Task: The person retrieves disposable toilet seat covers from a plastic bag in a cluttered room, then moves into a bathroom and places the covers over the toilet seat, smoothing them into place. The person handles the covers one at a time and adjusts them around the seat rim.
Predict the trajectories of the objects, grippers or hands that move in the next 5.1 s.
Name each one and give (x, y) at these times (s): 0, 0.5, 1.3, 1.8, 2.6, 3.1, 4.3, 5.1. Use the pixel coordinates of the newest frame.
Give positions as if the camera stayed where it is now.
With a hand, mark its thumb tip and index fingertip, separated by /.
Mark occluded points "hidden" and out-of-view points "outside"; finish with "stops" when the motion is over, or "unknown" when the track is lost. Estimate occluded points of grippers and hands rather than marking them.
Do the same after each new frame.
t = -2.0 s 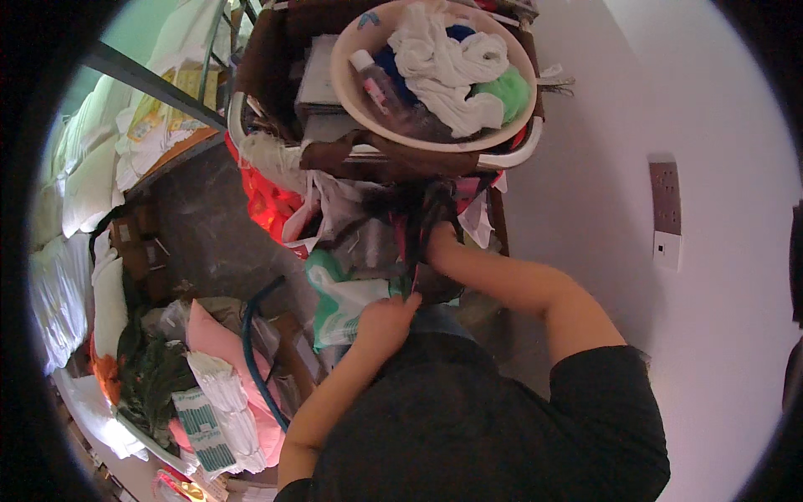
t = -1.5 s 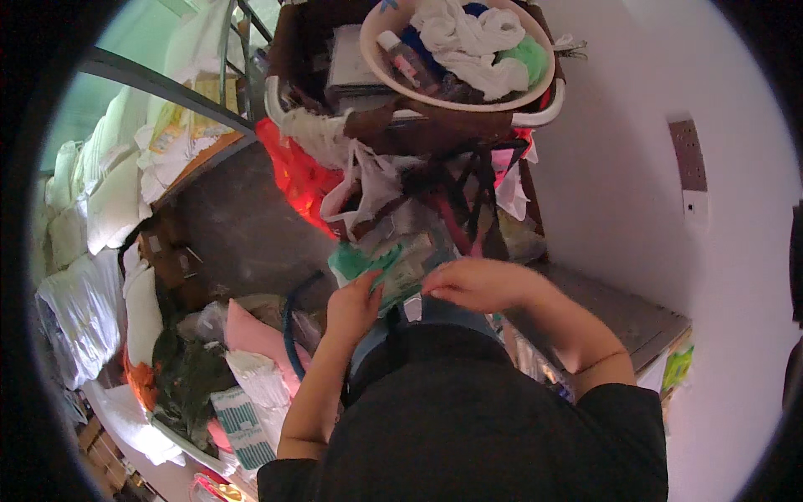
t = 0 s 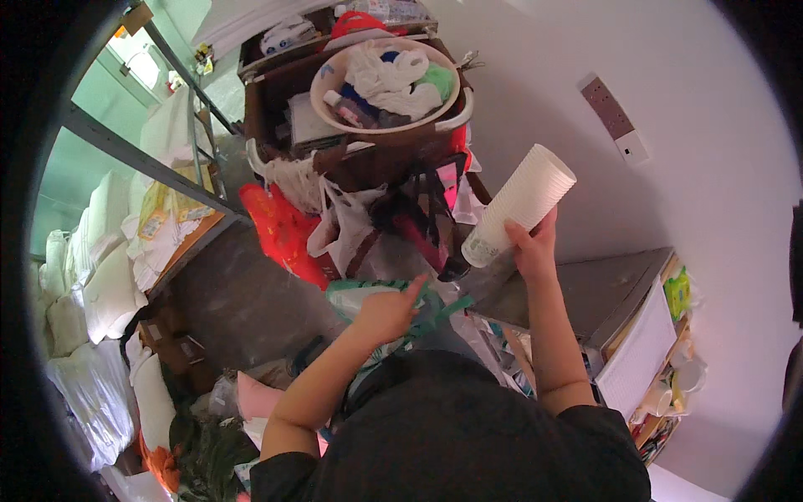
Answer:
green and clear plastic bag: (383, 307) (375, 292) (366, 296) (373, 300) (330, 331) (447, 344) (486, 213) (486, 213)
tall stack of white paper cups: (519, 206) (470, 197) (444, 254) (447, 254) stops
short stack of white paper cups: hidden hidden hidden hidden hidden (530, 346) (474, 305) (394, 258)
short stack of white paper cups: hidden hidden hidden hidden hidden hidden (589, 330) (569, 254)
left hand: (411, 310)/(421, 270) (432, 283)/(439, 273) (427, 289)/(432, 278) (366, 313)/(364, 297) (329, 354)/(332, 342) (410, 327)/(418, 320) (493, 326)/(459, 283) (398, 279)/(390, 231)
right hand: (506, 221)/(533, 189) (452, 222)/(492, 182) (449, 244)/(447, 237) (452, 261)/(450, 261) (328, 353)/(318, 342) (496, 378)/(562, 338) (474, 348)/(504, 296) (508, 234)/(504, 221)

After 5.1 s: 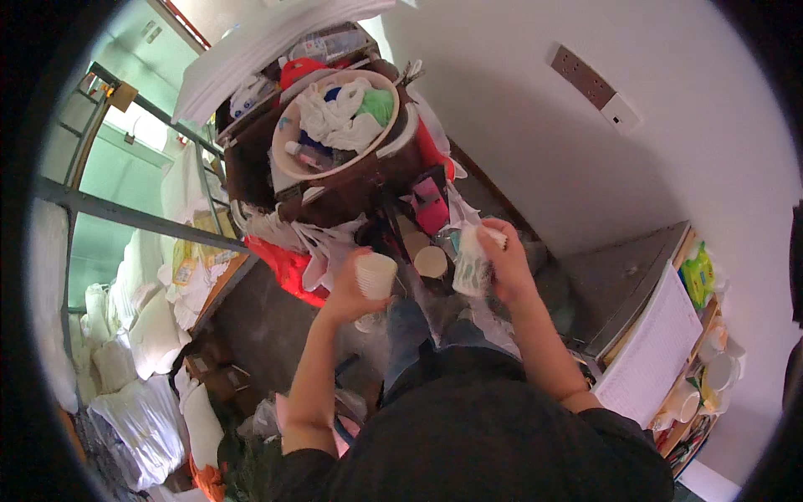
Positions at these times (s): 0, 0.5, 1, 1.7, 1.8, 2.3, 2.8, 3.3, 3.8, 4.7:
tall stack of white paper cups: (430, 264) (430, 264) (430, 264) (430, 264) (430, 264) (430, 264) (430, 264) (430, 264) (430, 264) (435, 191)
short stack of white paper cups: (374, 279) (376, 264) (365, 277) (379, 279) (383, 276) (323, 232) (350, 228) (363, 236) (364, 243) (341, 224)
short stack of white paper cups: (476, 260) (416, 210) (384, 221) (389, 230) (389, 219) stops
left hand: (381, 299)/(366, 253) (383, 293)/(408, 263) (392, 318)/(410, 282) (399, 322)/(413, 280) (402, 322)/(414, 278) (362, 254)/(313, 236) (381, 248)/(344, 228) (390, 267)/(373, 243) (397, 276)/(372, 241) (387, 261)/(377, 241)
right hand: (479, 236)/(478, 221) (453, 206)/(450, 209) (420, 250)/(421, 241) (429, 251)/(427, 244) (431, 257)/(429, 251) (414, 266)/(406, 248) (414, 273)/(406, 266) (407, 278)/(399, 270) (391, 256)/(392, 247) (451, 179)/(458, 176)

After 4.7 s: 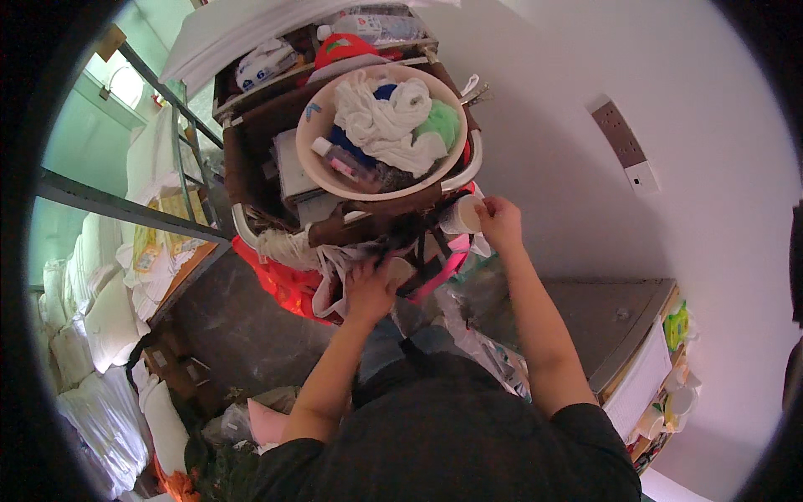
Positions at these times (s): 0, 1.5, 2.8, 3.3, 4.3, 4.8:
brown housekeeping cart: (341, 136) (341, 136) (338, 115) (349, 123) (343, 116) (343, 116)
small blue and white packet: hidden (325, 306) hidden hidden (313, 276) (160, 292)
left hand: (397, 281)/(387, 257) (329, 294)/(323, 281) (331, 249)/(324, 254) (334, 260)/(327, 262) (268, 237)/(287, 225) (160, 270)/(163, 269)
right hand: (481, 207)/(486, 204) (456, 211)/(450, 199) (482, 220)/(482, 214) (482, 215)/(480, 203) (323, 244)/(320, 229) (153, 276)/(159, 269)

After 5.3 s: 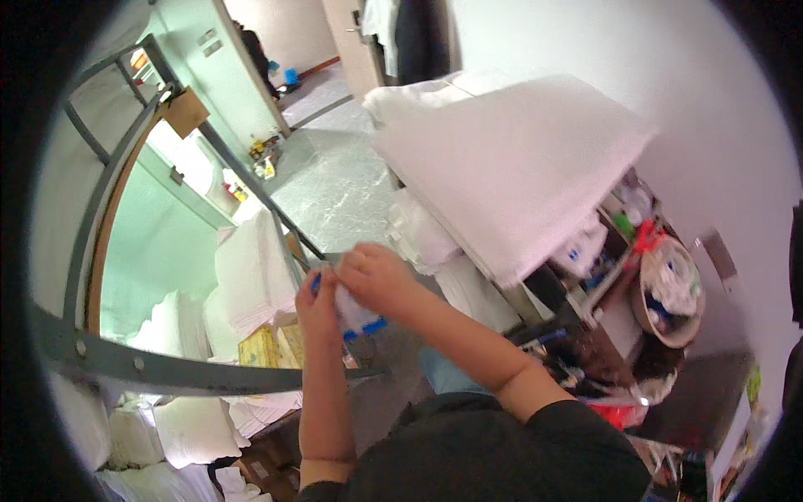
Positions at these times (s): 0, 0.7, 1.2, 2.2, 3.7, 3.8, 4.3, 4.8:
small blue and white packet: (354, 311) (272, 166) (286, 132) (319, 82) hidden hidden hidden hidden
white disposable toilet seat cover: hidden hidden hidden hidden (238, 108) (228, 114) (197, 144) (176, 160)
left hand: (324, 267)/(331, 271) (257, 156)/(258, 152) (275, 122)/(275, 122) (313, 75)/(315, 77) (234, 109)/(234, 111) (225, 116)/(226, 118) (197, 142)/(194, 144) (175, 158)/(175, 160)
right hand: (343, 282)/(340, 276) (263, 151)/(268, 152) (285, 122)/(286, 126) (323, 76)/(324, 76) (239, 104)/(240, 105) (230, 108)/(230, 107) (202, 141)/(201, 140) (179, 156)/(178, 158)

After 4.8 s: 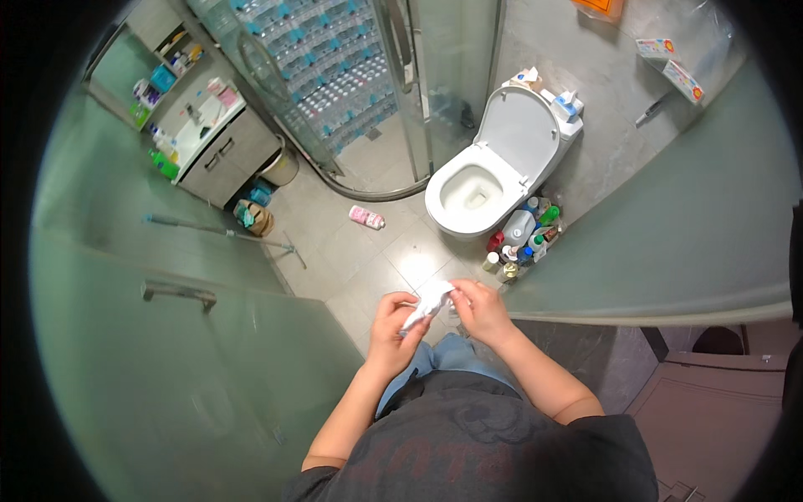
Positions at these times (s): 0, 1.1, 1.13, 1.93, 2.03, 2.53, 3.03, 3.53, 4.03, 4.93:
white disposable toilet seat cover: (428, 305) (390, 165) (392, 163) (465, 188) (467, 200) (386, 153) (418, 143) (403, 161) (368, 160) (398, 204)
left hand: (425, 317)/(418, 317) (316, 140)/(363, 143) (315, 139)/(361, 143) (369, 192)/(386, 204) (377, 196)/(395, 203) (357, 110)/(358, 95) (317, 94)/(344, 83) (377, 134)/(388, 127) (337, 148)/(378, 151) (400, 188)/(403, 180)
right hand: (453, 296)/(451, 288) (465, 162)/(443, 151) (475, 159)/(449, 145) (613, 173)/(570, 117) (610, 180)/(581, 126) (506, 203)/(456, 170) (544, 206)/(535, 181) (477, 202)/(464, 194) (411, 159)/(411, 148) (418, 189)/(422, 183)

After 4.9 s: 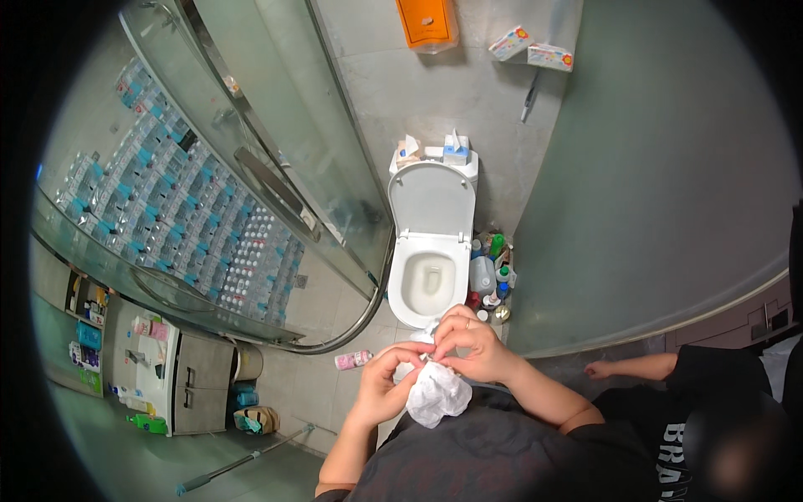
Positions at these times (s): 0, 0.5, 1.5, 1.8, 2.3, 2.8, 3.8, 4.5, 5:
white disposable toilet seat cover: (435, 387) (475, 357) (433, 305) (420, 310) (425, 306) (399, 330) (418, 343) (417, 357) (416, 351)
left hand: (423, 372)/(421, 364) (387, 418)/(411, 396) (335, 349)/(354, 331) (298, 325)/(313, 310) (305, 312)/(316, 311) (374, 366)/(403, 318) (403, 344)/(398, 346) (387, 353)/(393, 345) (390, 342)/(396, 335)
right hand: (439, 361)/(441, 357) (531, 266)/(524, 270) (565, 264)/(522, 233) (536, 294)/(524, 251) (559, 272)/(548, 244) (407, 355)/(378, 348) (441, 351)/(436, 332) (440, 355)/(448, 351) (446, 339)/(450, 351)

